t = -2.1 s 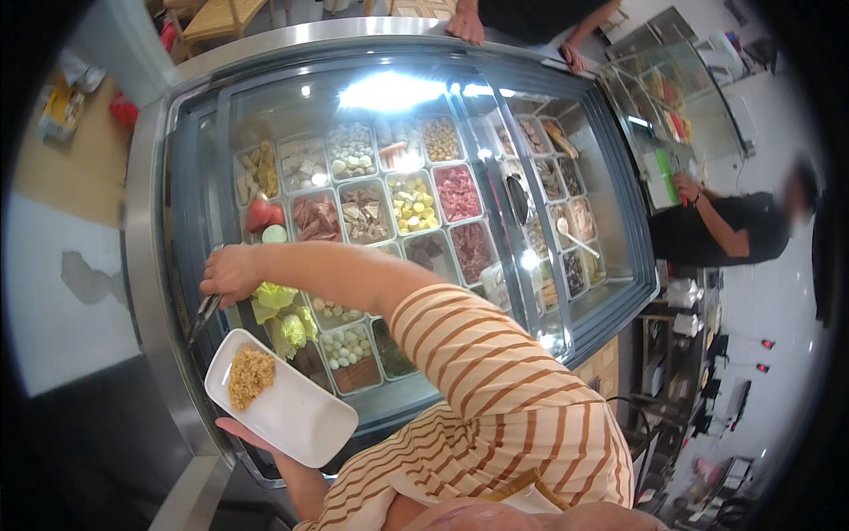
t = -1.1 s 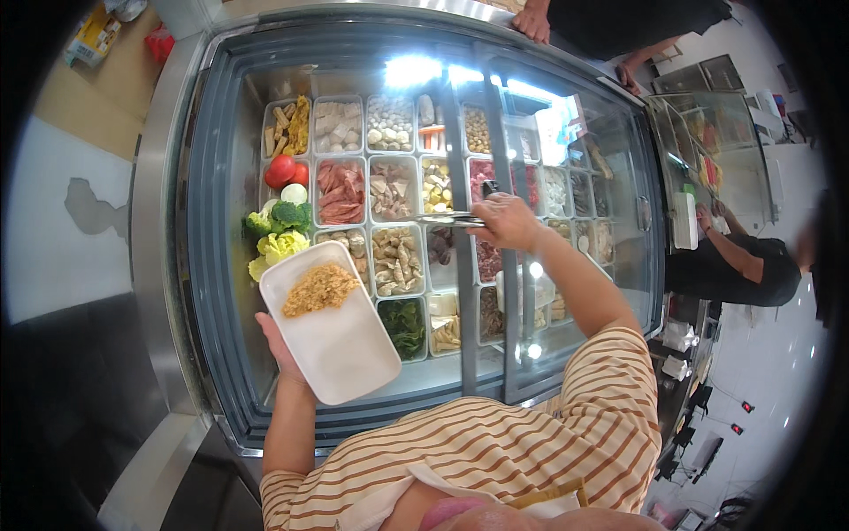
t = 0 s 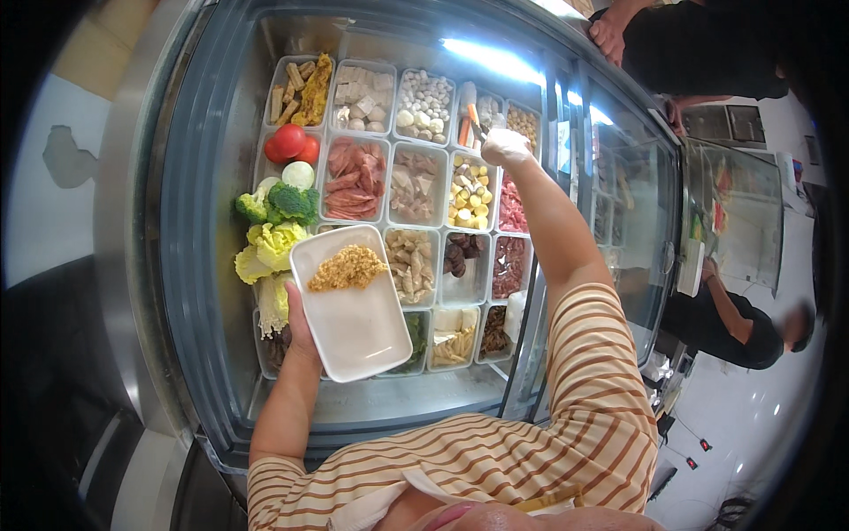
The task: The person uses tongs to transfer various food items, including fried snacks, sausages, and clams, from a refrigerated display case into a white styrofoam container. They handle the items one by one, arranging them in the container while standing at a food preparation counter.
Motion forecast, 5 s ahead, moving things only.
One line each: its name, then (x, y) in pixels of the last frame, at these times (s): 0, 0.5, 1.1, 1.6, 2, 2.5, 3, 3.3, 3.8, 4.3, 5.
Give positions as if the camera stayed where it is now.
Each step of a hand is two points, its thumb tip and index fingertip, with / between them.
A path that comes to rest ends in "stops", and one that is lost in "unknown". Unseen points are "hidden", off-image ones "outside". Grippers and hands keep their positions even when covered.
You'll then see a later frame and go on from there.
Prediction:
white rectangular tray: (350, 303) (358, 303) (356, 312) (354, 279) (378, 319) (411, 381) (469, 455) (593, 437) (626, 407) (644, 374) (646, 379)
metal tongs: (479, 130) (480, 143) (481, 152) (450, 248) (443, 356) (502, 410) (524, 428) (574, 412) (608, 419) (635, 368) (664, 247)
sliding glass lid: (624, 236) (624, 236) (624, 236) (624, 236) (624, 236) (624, 236) (624, 236) (624, 236) (624, 236) (624, 236) (612, 265)
golden fried snack: (346, 268) (356, 270) (352, 279) (343, 240) (374, 274) (416, 342) (479, 438) (614, 418) (644, 386) (658, 354) (654, 363)
orange and white crab stick: (464, 131) (465, 132) (461, 128) (397, 218) (385, 318) (416, 382) (462, 447) (592, 432) (627, 404) (642, 370) (638, 375)
orange and white crab stick: (474, 135) (471, 133) (469, 128) (408, 223) (392, 340) (418, 405) (465, 464) (588, 447) (622, 420) (639, 385) (641, 386)
left hand: (282, 280)/(339, 263) (293, 278)/(353, 265) (293, 288)/(352, 272) (284, 253)/(346, 236) (292, 288)/(376, 265) (334, 353)/(418, 327) (430, 469)/(484, 422) (598, 440)/(618, 408) (643, 391)/(647, 374) (659, 363)/(659, 344) (653, 391)/(654, 353)
right hand: (490, 151)/(491, 149) (479, 154)/(483, 158) (472, 142)/(476, 149) (477, 281)/(500, 264) (479, 377)/(497, 353) (493, 447)/(516, 428) (516, 461)/(508, 433) (550, 437)/(551, 432) (586, 434)/(587, 433) (619, 384)/(622, 380) (654, 267)/(659, 263)

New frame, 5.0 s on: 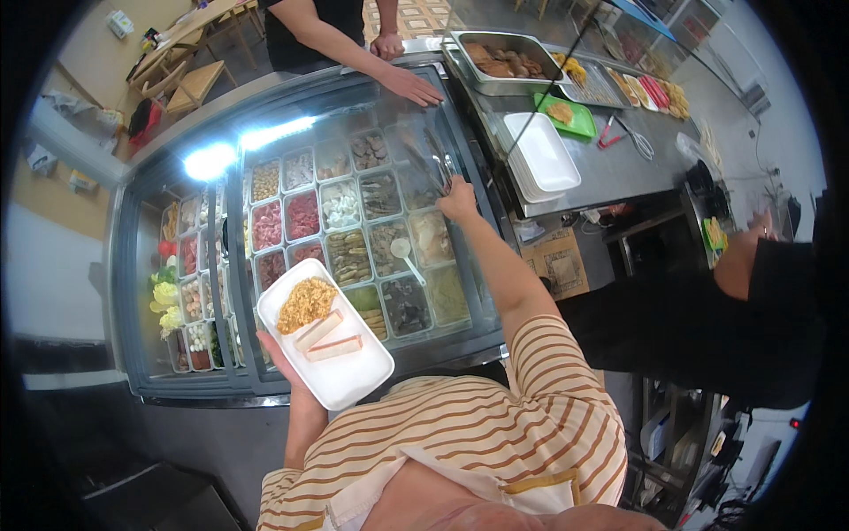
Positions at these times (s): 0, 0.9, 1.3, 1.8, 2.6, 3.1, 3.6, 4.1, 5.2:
white rectangular tray: (324, 335) (326, 318) (320, 326) (345, 298) hidden hidden (378, 297) (386, 300) (373, 297)
metal tongs: (434, 166) (294, 212) (246, 228) (445, 211) (434, 218) (430, 292) (439, 304) (442, 299) (435, 297)
sliding glass lid: (365, 228) (269, 230) (238, 240) (216, 250) stops
golden fried snack: (305, 304) (301, 294) (295, 306) (329, 274) hidden hidden (369, 267) (378, 268) (366, 267)
orange and white crab stick: (318, 331) (318, 317) (312, 326) (342, 296) hidden hidden (375, 293) (380, 298) (370, 292)
orange and white crab stick: (333, 348) (337, 330) (330, 337) (354, 309) hidden hidden (382, 311) (387, 316) (374, 309)
left hand: (256, 331)/(297, 291) (265, 327)/(294, 287) (264, 340)/(288, 300) (284, 298)/(319, 264) unknown
right hand: (444, 196)/(450, 187) (322, 235)/(326, 220) (276, 251)/(278, 234) (438, 209)/(439, 221) (429, 234)/(435, 238) (447, 316)/(453, 305) (466, 330)/(469, 310) (463, 329)/(470, 306) (460, 326)/(465, 303)

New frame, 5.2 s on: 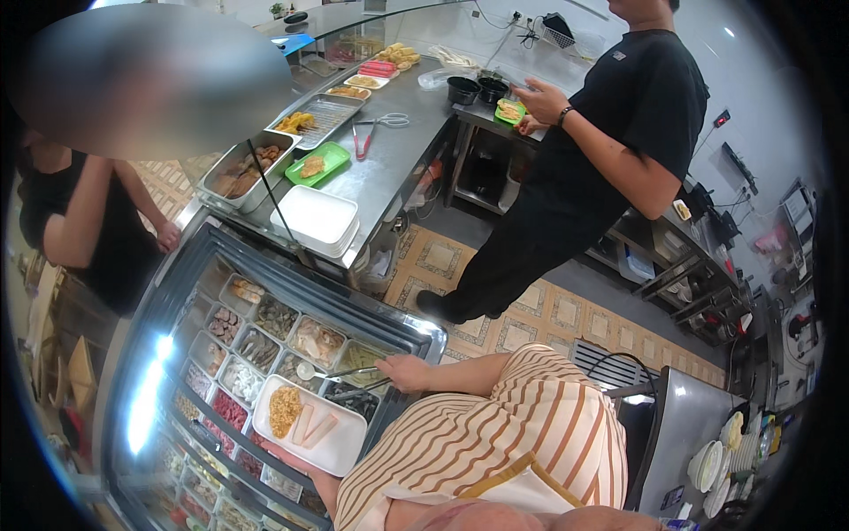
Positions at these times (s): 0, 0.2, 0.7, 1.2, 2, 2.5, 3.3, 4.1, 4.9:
white rectangular tray: (309, 425) (310, 421) (309, 428) (308, 432) (307, 438) (293, 440) (290, 442) (289, 435) (284, 417)
metal tongs: (356, 381) (353, 378) (357, 379) (366, 378) (363, 394) (362, 385) (365, 376) (319, 328) (305, 330)
golden fried snack: (284, 410) (285, 406) (283, 414) (281, 419) (278, 428) (266, 428) (264, 427) (268, 422) (268, 408)
orange and white crab stick: (304, 423) (304, 420) (304, 428) (302, 431) (300, 438) (287, 439) (284, 441) (286, 434) (282, 419)
orange and white crab stick: (318, 431) (320, 428) (320, 434) (320, 437) (319, 442) (304, 446) (301, 448) (300, 439) (294, 423)
right hand: (393, 381)/(379, 364) (392, 383)/(378, 365) (394, 382)/(380, 364) (394, 383)/(381, 363) (399, 392)/(381, 374) (400, 384)/(385, 366) (400, 377)/(384, 359) (323, 339)/(327, 321) (310, 331)/(314, 313)

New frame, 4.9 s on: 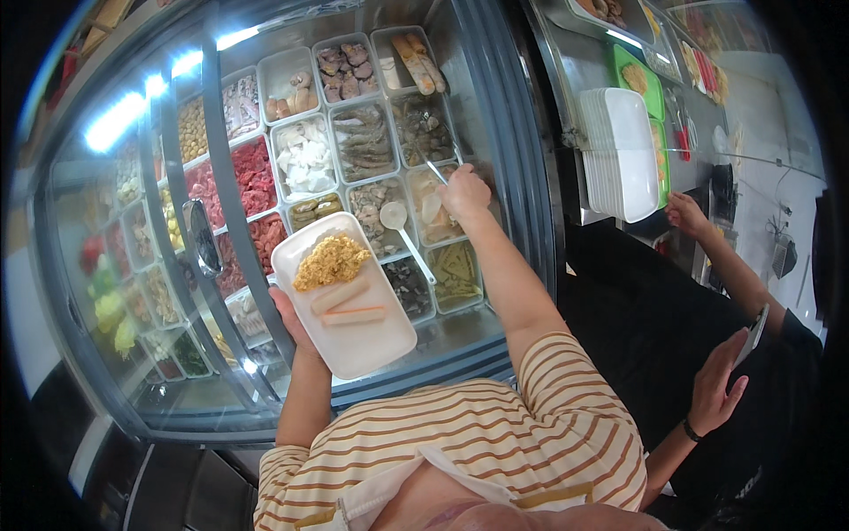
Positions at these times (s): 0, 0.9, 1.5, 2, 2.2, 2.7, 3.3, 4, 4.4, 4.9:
white rectangular tray: (344, 295) (346, 292) (348, 293) (346, 297) (340, 303) (322, 325) (349, 322) stops
metal tongs: (438, 177) (428, 135) (429, 146) (447, 165) (439, 174) (540, 194) (582, 194) (622, 254) (632, 254) (495, 263)
golden fried snack: (330, 262) (334, 259) (336, 260) (335, 262) (328, 268) (305, 289) (338, 284) stops
orange and white crab stick: (340, 295) (342, 292) (344, 293) (342, 297) (336, 303) (317, 323) (344, 321) stops
orange and white crab stick: (353, 316) (355, 312) (355, 311) (353, 315) (347, 322) (331, 340) (353, 340) stops
bunch of gray clams: (424, 137) (423, 123) (425, 130) (440, 137) (428, 140) (508, 143) (590, 180) (599, 187) stops
left hand: (266, 289)/(314, 248) (273, 285)/(316, 247) (275, 285)/(320, 250) (271, 287)/(316, 251) (263, 295)/(312, 255) (242, 318)/(293, 271) (269, 307)/(318, 267) (277, 309)/(334, 266) stops
right hand: (444, 186)/(467, 173) (419, 154)/(448, 153) (419, 163)/(438, 166) (443, 161)/(441, 179) (439, 181)/(437, 203) (557, 226)/(534, 262) (576, 246)/(600, 241) (621, 293)/(634, 295) (624, 288)/(637, 296) (505, 308)/(524, 300)

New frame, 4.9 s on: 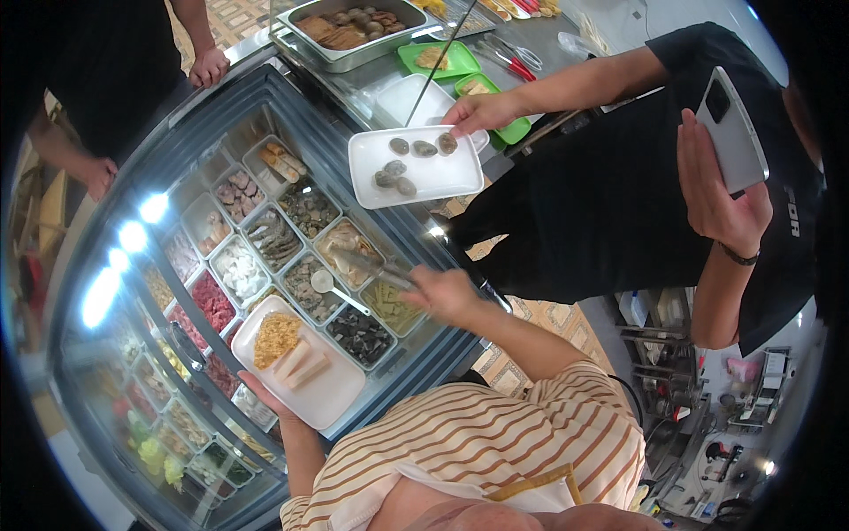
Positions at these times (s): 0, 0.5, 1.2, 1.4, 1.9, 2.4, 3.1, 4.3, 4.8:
white rectangular tray: (297, 362) (285, 370) (284, 357) (289, 361) (303, 371) (308, 393) (311, 358) (303, 341) (312, 340)
metal tongs: (375, 268) (329, 217) (317, 211) (310, 227) (435, 173) (363, 334) (400, 278) (306, 212) (300, 208)
golden fried snack: (276, 339) (263, 350) (264, 339) (268, 341) (280, 347) (281, 371) (285, 334) (284, 323) (294, 320)
orange and white crab stick: (293, 361) (281, 370) (281, 358) (286, 362) (299, 371) (302, 393) (305, 355) (301, 341) (309, 338)
orange and white crab stick: (306, 373) (295, 379) (294, 367) (299, 370) (313, 380) (318, 402) (320, 363) (312, 347) (318, 344)
left hand: (239, 372)/(269, 330) (231, 389)/(250, 346) (233, 375)/(254, 334) unknown
right hand: (402, 296)/(422, 283) (337, 234)/(350, 229) (324, 226)/(335, 222) (317, 240)/(329, 250) (444, 211)/(466, 207) (377, 353)/(388, 340) (414, 299)/(421, 287) (321, 220)/(323, 217) (312, 215)/(315, 216)

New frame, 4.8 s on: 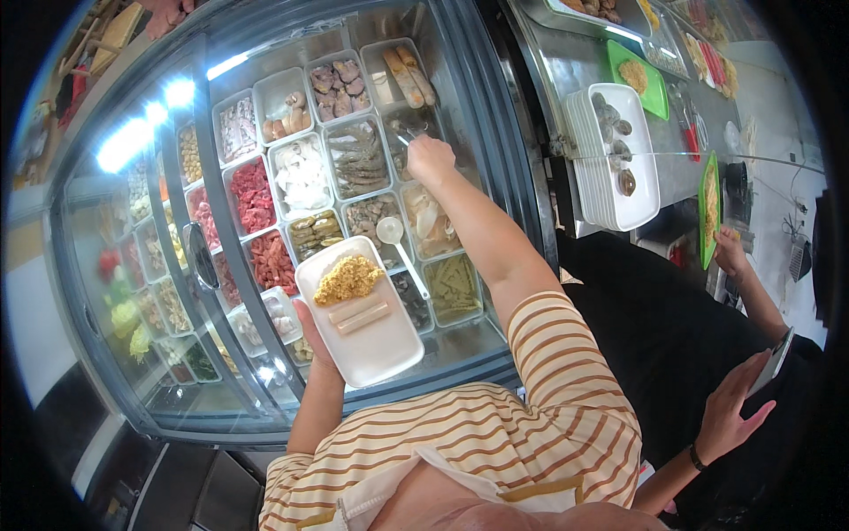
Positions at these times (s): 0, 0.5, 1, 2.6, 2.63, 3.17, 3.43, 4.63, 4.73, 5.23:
white rectangular tray: (358, 312) (353, 313) (379, 348) (350, 365) (349, 368) (334, 376) (335, 373) (339, 235) (342, 235) (340, 225)
metal tongs: (407, 139) (438, 167) (648, 210) (462, 353) (455, 359) (439, 385) (460, 377) (401, 263) (389, 247) (383, 249)
golden fried snack: (348, 279) (341, 280) (368, 311) (326, 335) (323, 338) (306, 350) (307, 343) (322, 199) (327, 200) (324, 185)
orange and white crab stick: (356, 308) (348, 307) (373, 341) (342, 360) (340, 363) (326, 373) (328, 366) (335, 228) (337, 227) (331, 211)
orange and white crab stick: (363, 320) (355, 321) (378, 356) (353, 370) (350, 372) (339, 380) (339, 375) (343, 240) (345, 238) (337, 221)
left hand: (291, 299)/(338, 264) (285, 302)/(328, 266) (301, 332)/(356, 289) (266, 361)/(318, 317) (264, 365)/(317, 320) (249, 379)/(297, 332) (253, 374)/(306, 330) (269, 226)/(328, 193) (272, 224)/(328, 192) (278, 217)/(326, 186)
right hand: (418, 155)/(420, 156) (441, 213)/(448, 215) (632, 248)/(642, 248) (464, 381)/(484, 365) (466, 383)/(484, 369) (472, 398)/(485, 393) (474, 392)/(487, 384) (436, 275)/(444, 256) (424, 263)/(433, 246) (417, 266)/(426, 249)

